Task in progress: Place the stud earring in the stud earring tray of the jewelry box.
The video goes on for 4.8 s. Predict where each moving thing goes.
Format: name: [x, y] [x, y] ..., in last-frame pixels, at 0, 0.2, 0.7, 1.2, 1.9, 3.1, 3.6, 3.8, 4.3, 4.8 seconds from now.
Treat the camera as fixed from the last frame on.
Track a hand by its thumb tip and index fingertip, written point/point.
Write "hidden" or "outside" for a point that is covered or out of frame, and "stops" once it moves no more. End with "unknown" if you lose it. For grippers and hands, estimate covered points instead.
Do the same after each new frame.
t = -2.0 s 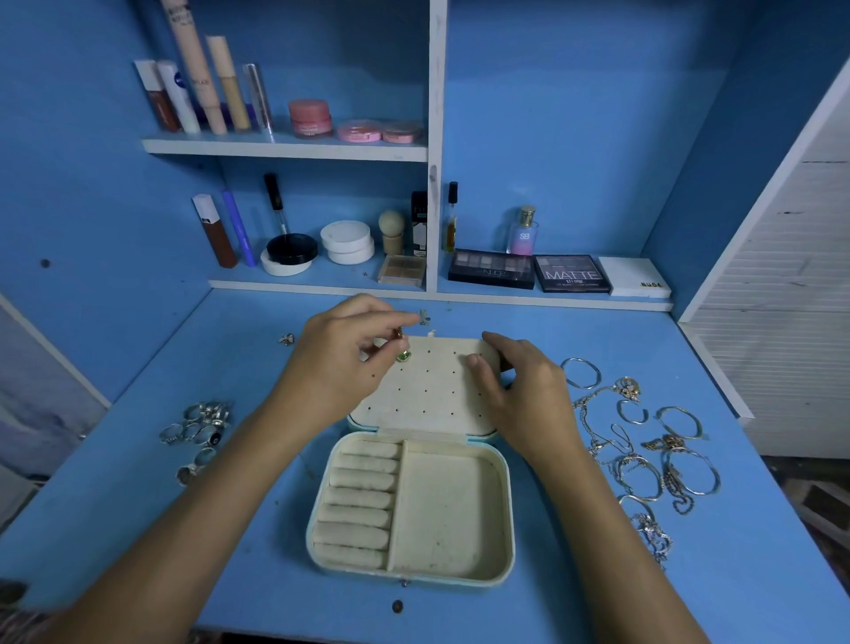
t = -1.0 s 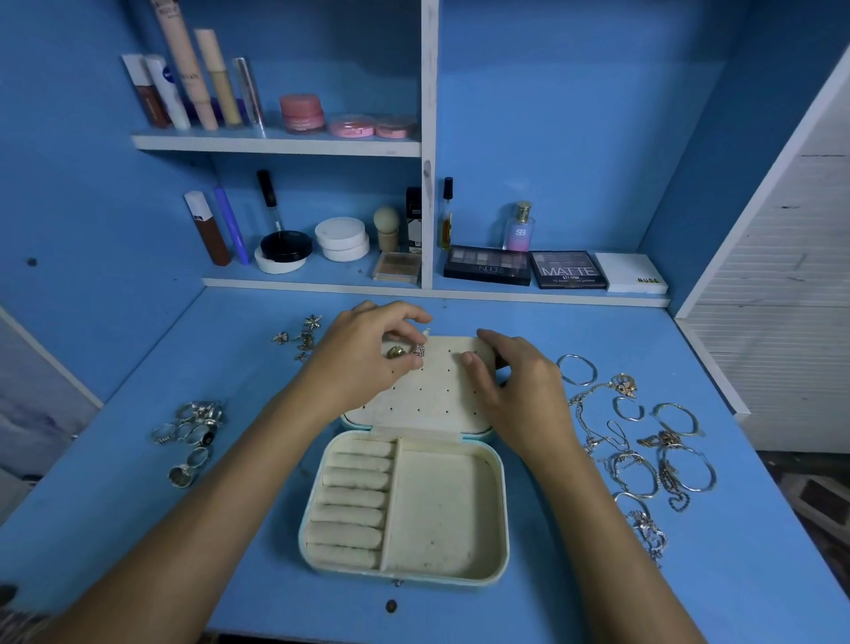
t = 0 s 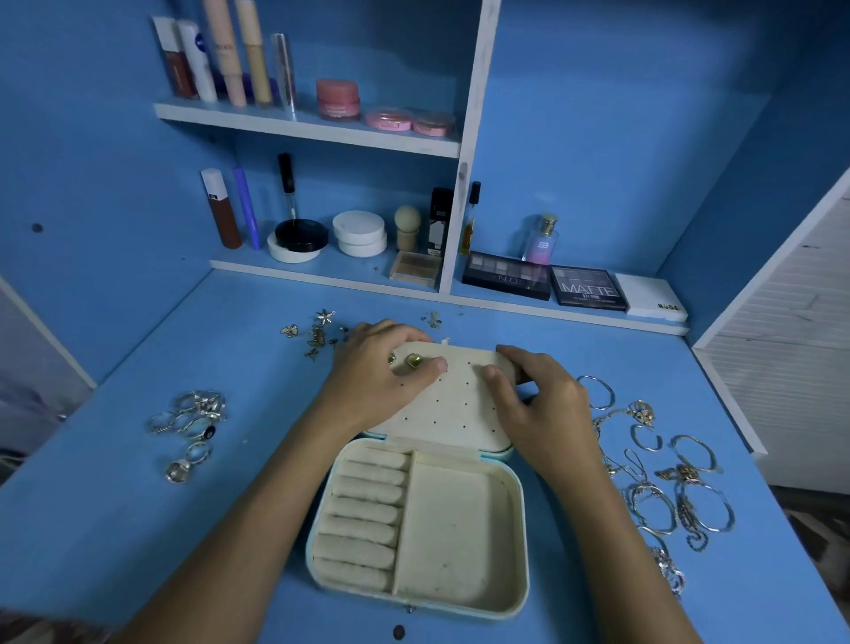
white perforated stud earring tray: [445, 397] [445, 397] [445, 397] [445, 397] [445, 397] [448, 392] [447, 447] [442, 471] [440, 489] [438, 500]
left hand: [445, 358]/[434, 344] [443, 358]/[432, 345] [442, 357]/[428, 343] [440, 356]/[429, 343] [441, 358]/[429, 344] [444, 357]/[431, 332] [435, 442]/[419, 432] [429, 473]/[410, 473] [416, 497]/[404, 496] [417, 498]/[401, 499]
right hand: [488, 367]/[497, 349] [496, 356]/[492, 356] [472, 318]/[468, 326] [439, 324]/[439, 325] [451, 314]/[445, 321] [520, 320]/[510, 320] [509, 342]/[496, 344] [496, 359]/[485, 361] [471, 420]/[473, 403] [448, 479]/[444, 450]

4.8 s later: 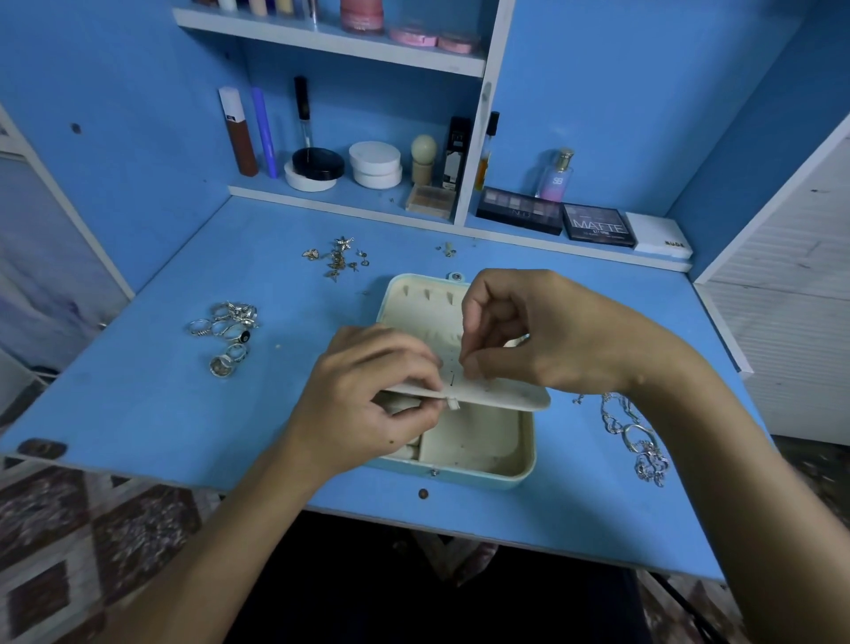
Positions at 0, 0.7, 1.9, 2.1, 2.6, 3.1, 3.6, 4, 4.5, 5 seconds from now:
white perforated stud earring tray: [461, 388] [462, 393] [461, 396] [460, 397] [453, 398] [464, 382] [465, 317] [462, 304] [456, 308] [454, 320]
silver heart stud earring: hidden hidden hidden hidden hidden hidden [462, 301] [463, 274] [456, 283] [456, 283]
left hand: [443, 385]/[431, 380] [441, 392]/[428, 383] [440, 391]/[423, 389] [439, 388]/[422, 389] [438, 385]/[422, 388] [444, 374]/[428, 375] [457, 294]/[435, 272] [461, 277]/[442, 237] [414, 283]/[404, 244] [400, 284]/[398, 252]
right hand: [472, 365]/[470, 339] [462, 370]/[460, 348] [453, 372]/[445, 359] [452, 371]/[448, 365] [449, 370]/[459, 371] [471, 341]/[483, 335] [555, 239]/[530, 273] [522, 282]/[519, 270] [508, 280]/[521, 263] [506, 286]/[518, 272]

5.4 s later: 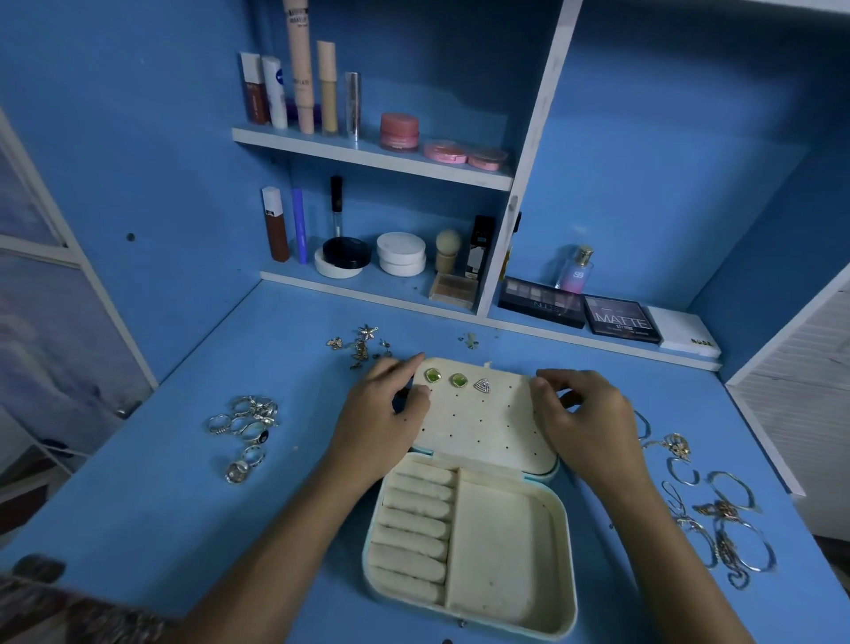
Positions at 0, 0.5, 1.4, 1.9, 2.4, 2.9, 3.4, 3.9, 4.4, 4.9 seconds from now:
silver heart stud earring: hidden hidden [353, 346] [352, 329] [419, 312] [527, 346] [542, 381] [536, 385] [519, 388] [514, 386]
right hand: [539, 381]/[534, 379] [463, 324]/[456, 323] [356, 344]/[350, 342] [355, 327]/[352, 327] [427, 309]/[435, 312] [522, 350]/[516, 340] [540, 387]/[535, 376] [535, 394]/[534, 380] [519, 397]/[525, 391] [511, 390]/[518, 388]

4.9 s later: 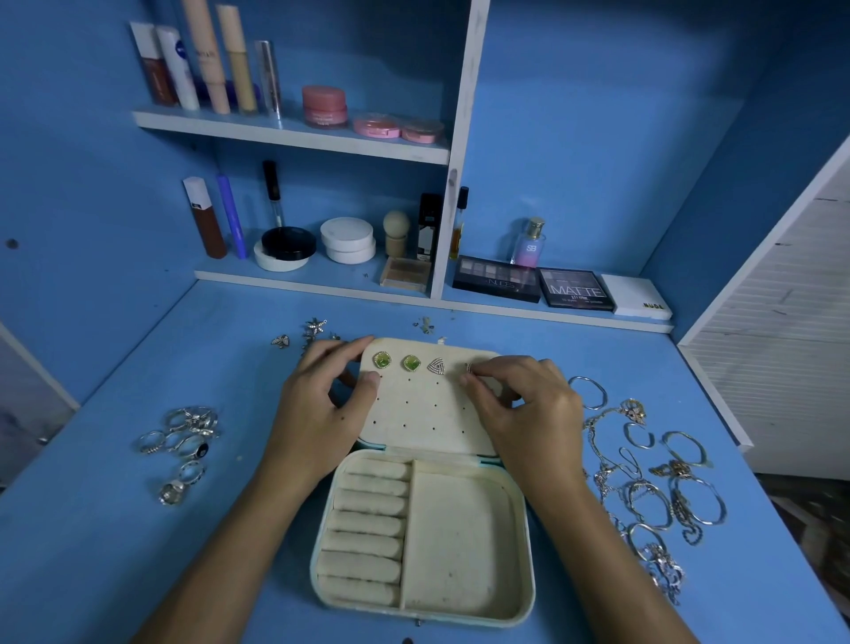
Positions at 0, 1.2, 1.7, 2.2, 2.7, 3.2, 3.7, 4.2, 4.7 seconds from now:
white perforated stud earring tray: [434, 398] [432, 400] [432, 400] [432, 400] [432, 400] [432, 400] [432, 400] [439, 395] [438, 430]
silver heart stud earring: [466, 369] [465, 368] [464, 368] [464, 370] [465, 370] [464, 369] [465, 370] [474, 366] [480, 425]
left hand: [371, 372]/[374, 336] [370, 366]/[372, 341] [424, 314]/[430, 316] [435, 323]/[436, 326] [430, 323]/[431, 330] [429, 300]/[429, 306] [408, 304]/[416, 300] [395, 281]/[404, 284] [414, 298]/[422, 298]
right hand: [463, 374]/[471, 370] [475, 362]/[482, 345] [472, 363]/[481, 348] [472, 364]/[482, 348] [472, 365]/[482, 349] [472, 364]/[482, 348] [472, 365]/[483, 346] [478, 362]/[492, 348] [486, 430]/[509, 423]

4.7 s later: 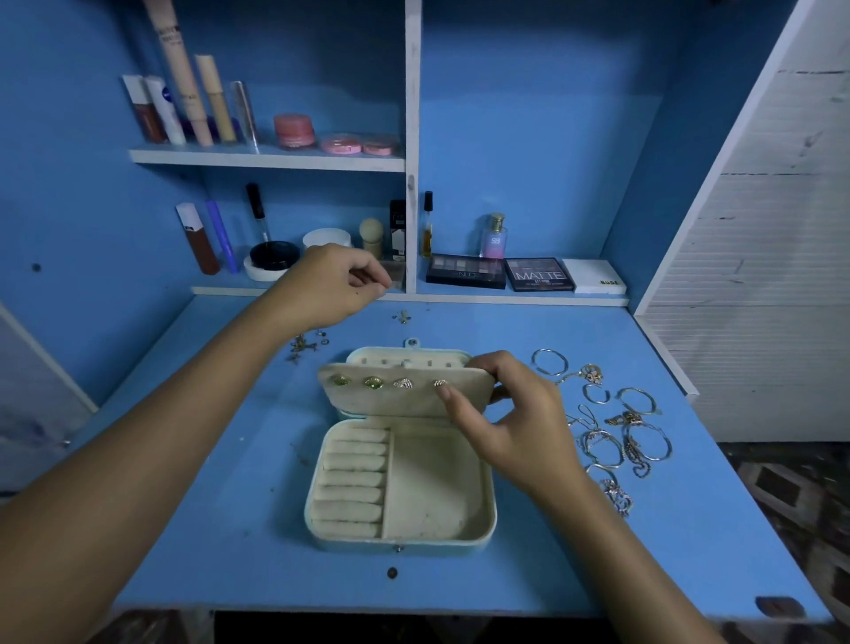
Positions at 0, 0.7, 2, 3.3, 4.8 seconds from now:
white perforated stud earring tray: [405, 393] [402, 440] [402, 456] stops
left hand: [383, 289]/[389, 288] [424, 377]/[429, 376] [440, 445]/[440, 444] [441, 444]/[448, 450] [427, 458]/[437, 460]
right hand: [444, 388]/[464, 381] [460, 444]/[462, 440] [451, 448]/[449, 440] stops

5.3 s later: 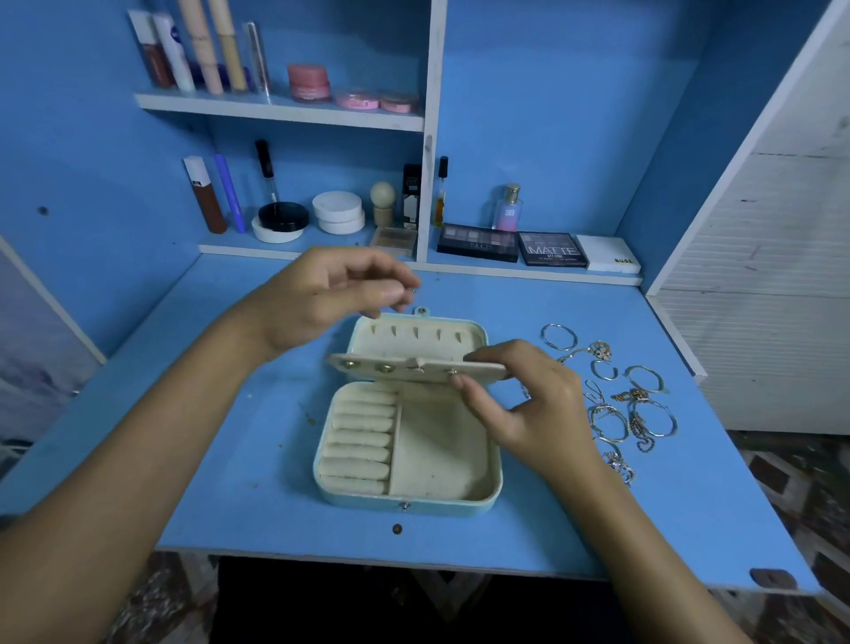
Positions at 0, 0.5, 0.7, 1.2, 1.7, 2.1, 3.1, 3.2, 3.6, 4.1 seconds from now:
white perforated stud earring tray: [418, 370] [419, 336] [419, 337] [421, 348] [419, 357] stops
silver heart stud earring: [453, 374] [443, 315] stops
silver star stud earring: [310, 288] [310, 288] [310, 288] [310, 288] [310, 288] [310, 288] [304, 288] [304, 285] [322, 267] [335, 278]
left hand: [397, 289]/[416, 288] [337, 273]/[352, 273] [358, 302]/[358, 289] [359, 340]/[360, 304] [356, 338]/[363, 304] stops
right hand: [461, 372]/[474, 361] [462, 309]/[474, 288] [488, 297]/[477, 283] [484, 320]/[471, 308] [470, 288]/[453, 283] [384, 264]/[374, 262] [315, 282]/[307, 285] [315, 281]/[310, 284] [329, 269]/[329, 270] [345, 277]/[336, 278]

